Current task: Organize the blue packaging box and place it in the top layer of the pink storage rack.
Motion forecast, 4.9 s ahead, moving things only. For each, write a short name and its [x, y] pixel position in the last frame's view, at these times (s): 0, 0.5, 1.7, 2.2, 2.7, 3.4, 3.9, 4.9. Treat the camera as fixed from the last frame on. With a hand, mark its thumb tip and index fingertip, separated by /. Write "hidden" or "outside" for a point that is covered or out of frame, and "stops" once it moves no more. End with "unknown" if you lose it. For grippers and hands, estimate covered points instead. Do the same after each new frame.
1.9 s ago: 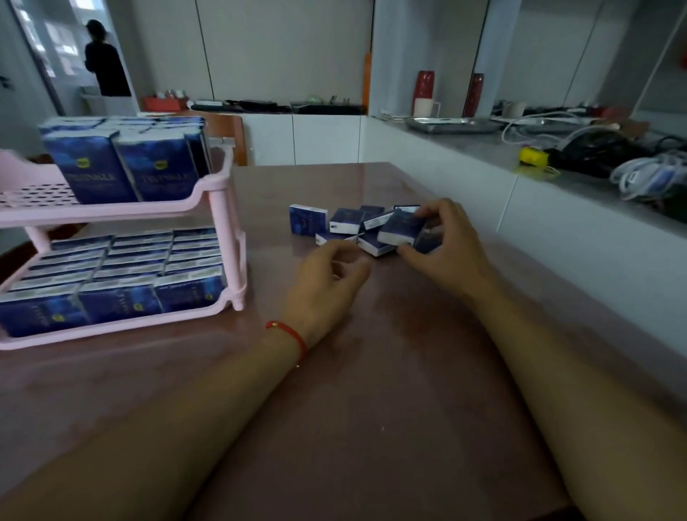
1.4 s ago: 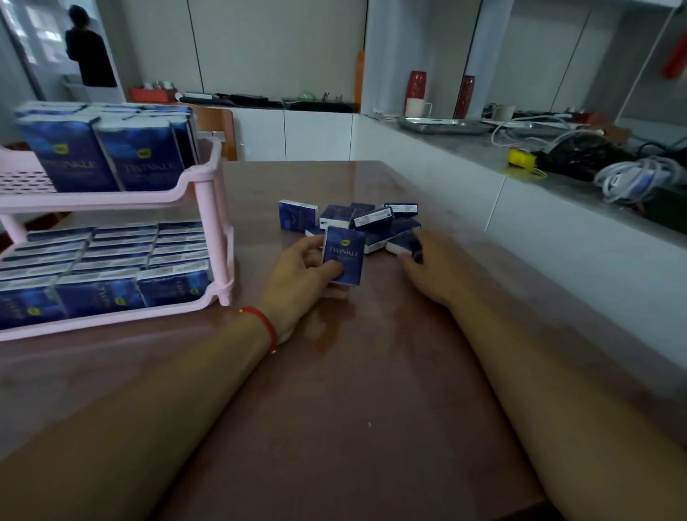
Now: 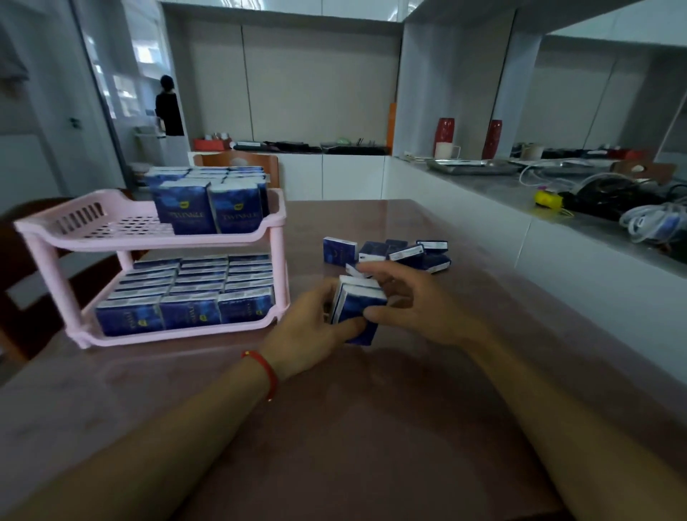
blue tissue pack: [355, 292] [228, 305] [154, 190] [158, 192] [137, 187] hidden hidden hidden
blue tissue pack: [360, 315] [226, 336] [159, 204] [163, 205] [152, 206] stops
blue tissue pack: [404, 273] [404, 273] [404, 273] [404, 273] [404, 273] [404, 273] [394, 283] [340, 297]
left hand: [364, 320]/[360, 284] [228, 344]/[219, 280] [110, 266]/[44, 214] [110, 266]/[47, 216] [107, 272]/[46, 216] [322, 355]/[343, 317] [351, 325]/[356, 295] [324, 286]/[338, 289]
right hand: [365, 308]/[358, 269] [231, 333]/[229, 287] [162, 200]/[176, 176] [163, 215]/[165, 173] [134, 159]/[143, 128] [417, 302]/[429, 283] [388, 293]/[398, 282] [405, 272]/[409, 237]

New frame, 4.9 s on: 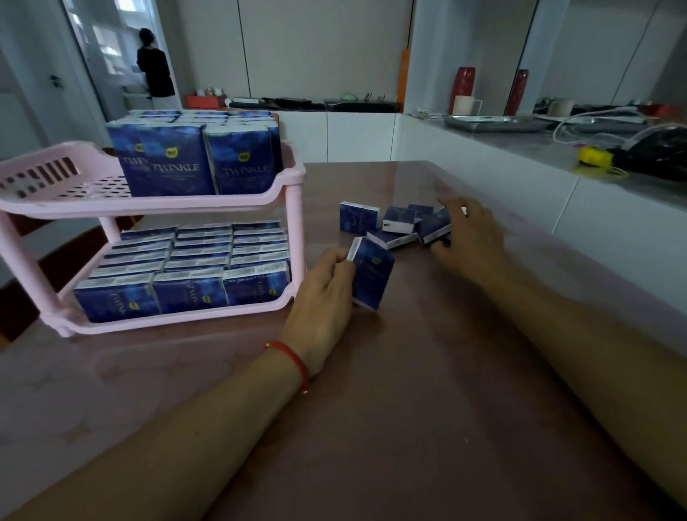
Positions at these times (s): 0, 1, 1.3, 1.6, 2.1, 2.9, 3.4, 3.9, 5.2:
blue tissue pack: [369, 273] [376, 278] [324, 259] [207, 240] [72, 94] [128, 120] hidden hidden hidden
blue tissue pack: [434, 226] [397, 285] [343, 275] [227, 259] [61, 125] [133, 164] [116, 161] stops
blue tissue pack: [471, 230] [471, 230] [471, 230] [471, 230] [471, 230] [471, 230] [471, 230] [471, 230] [402, 270]
left hand: [351, 261]/[367, 264] [407, 289]/[403, 278] [349, 293]/[347, 247] [235, 278]/[234, 210] outside/[3, 115] [133, 192]/[124, 139] [306, 295]/[324, 250] [403, 306]/[411, 275] [401, 277]/[388, 239]
right hand: [436, 242]/[442, 201] [387, 335]/[392, 244] [351, 264]/[349, 205] [229, 249]/[227, 188] [37, 114]/[48, 58] [237, 95]/[234, 81] [438, 225]/[438, 220] [465, 257]/[470, 234] [452, 228]/[467, 211]

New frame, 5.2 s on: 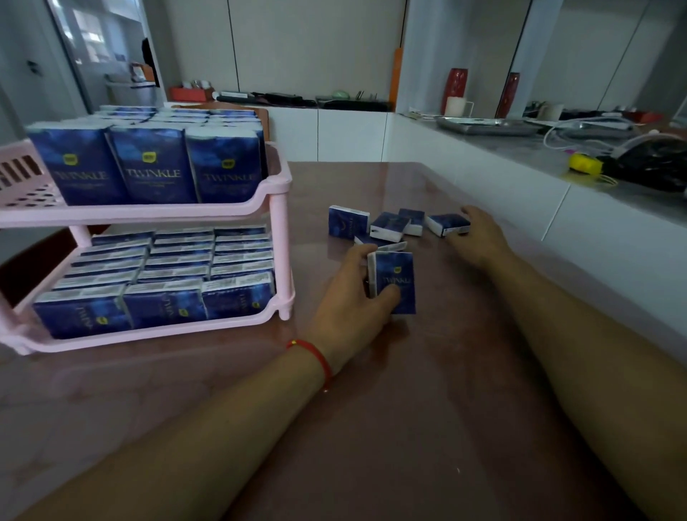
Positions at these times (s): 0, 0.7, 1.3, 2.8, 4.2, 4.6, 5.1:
blue tissue pack: [393, 281] [392, 281] [386, 285] outside outside hidden hidden
blue tissue pack: [448, 223] [456, 287] [433, 285] outside [42, 131] stops
blue tissue pack: [389, 226] [389, 226] [389, 226] [389, 226] [389, 226] [389, 226] [404, 222]
left hand: [392, 289]/[379, 249] [390, 285]/[388, 240] [399, 307]/[390, 247] outside outside [367, 339]/[377, 291] [363, 313]/[363, 278]
right hand: [444, 235]/[459, 218] [435, 268]/[454, 287] [427, 283]/[439, 272] outside [291, 151]/[292, 152] [400, 267]/[409, 225] [410, 228]/[408, 224]

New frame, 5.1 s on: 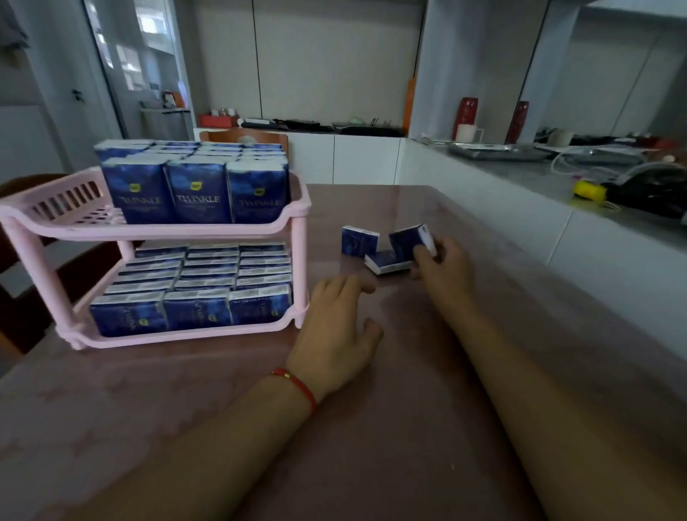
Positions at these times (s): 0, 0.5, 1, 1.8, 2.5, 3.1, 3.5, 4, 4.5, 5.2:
blue tissue pack: [411, 242] [376, 297] [369, 302] [376, 322] [223, 277] outside [44, 146] [58, 154] [14, 153] hidden
blue tissue pack: [388, 262] [388, 262] [391, 268] [422, 307] [261, 313] [19, 119] [96, 184] [106, 184] [85, 187] [85, 187]
left hand: [370, 323]/[371, 291] [369, 300]/[368, 282] [364, 295]/[364, 274] [371, 303]/[377, 272] [253, 347]/[257, 248] [4, 239]/outside [94, 294]/outside [79, 297]/outside [143, 342]/[129, 274] [386, 249]/[370, 209]
right hand: [416, 248]/[415, 244] [406, 277]/[391, 276] [376, 272]/[384, 269] [428, 317]/[442, 302] [245, 327]/[288, 227] outside/[35, 74] [82, 172]/[90, 136] [89, 183]/[107, 134] [383, 241]/[377, 236] [424, 252]/[431, 232]

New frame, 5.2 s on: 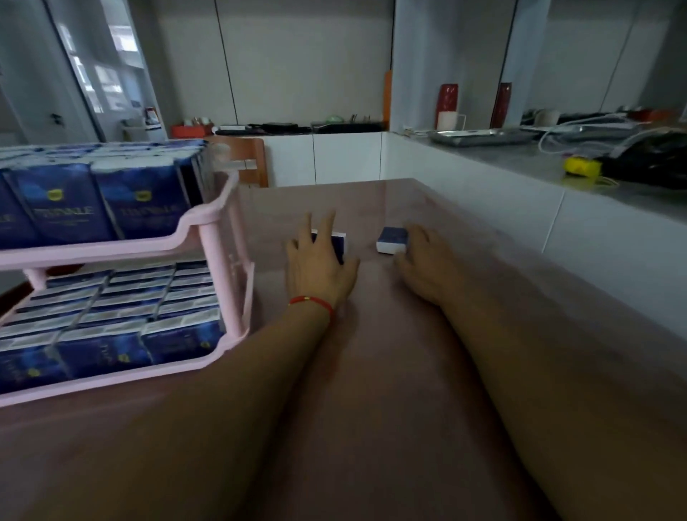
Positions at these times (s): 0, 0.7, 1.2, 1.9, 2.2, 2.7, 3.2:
blue tissue pack: [333, 246] [339, 250] [325, 314] outside outside outside outside
blue tissue pack: [392, 240] [411, 258] [374, 338] outside outside outside outside
left hand: [351, 252]/[330, 208] [345, 270]/[345, 241] [370, 366]/[345, 262] outside outside outside outside
right hand: [398, 252]/[406, 228] [426, 248]/[422, 253] [395, 269]/[394, 287] outside outside outside [80, 117]/[114, 107]

